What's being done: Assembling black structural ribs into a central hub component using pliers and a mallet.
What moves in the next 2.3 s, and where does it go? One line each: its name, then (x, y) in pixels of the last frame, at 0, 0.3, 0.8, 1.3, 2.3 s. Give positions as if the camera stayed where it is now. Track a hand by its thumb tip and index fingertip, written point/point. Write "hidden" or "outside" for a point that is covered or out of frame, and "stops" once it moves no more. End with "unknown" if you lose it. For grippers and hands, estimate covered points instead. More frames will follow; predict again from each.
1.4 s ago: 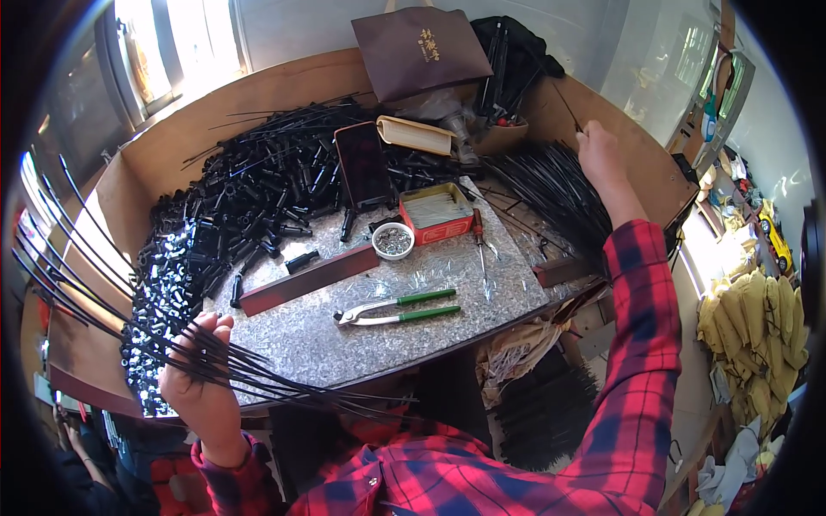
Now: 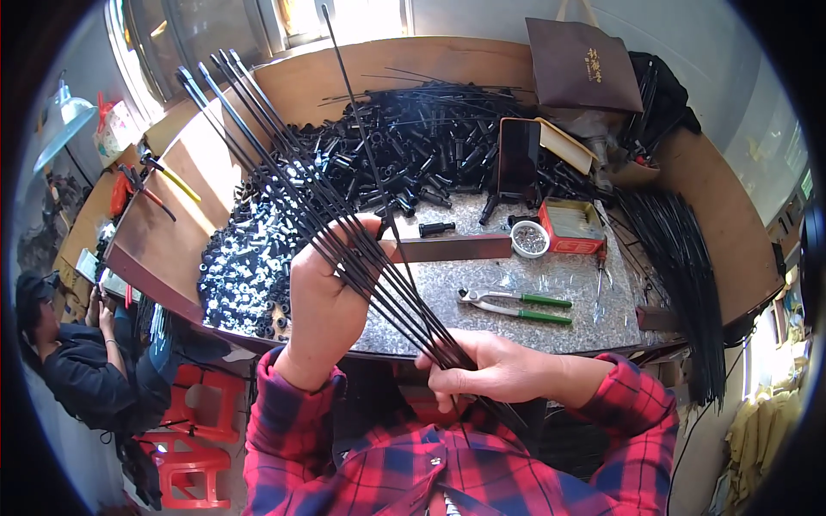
bundle of black ribs: (342, 245) (375, 237) (396, 257) (433, 303) (432, 315)
left hand: (385, 249)/(378, 227) (407, 238)/(408, 222) (431, 301)/(450, 280) (447, 378)/(455, 326) (431, 357)/(447, 310)
right hand: (436, 377)/(430, 374) (453, 356)/(456, 367) (450, 389)/(451, 392) (437, 379)/(434, 356) (464, 398)/(459, 386)

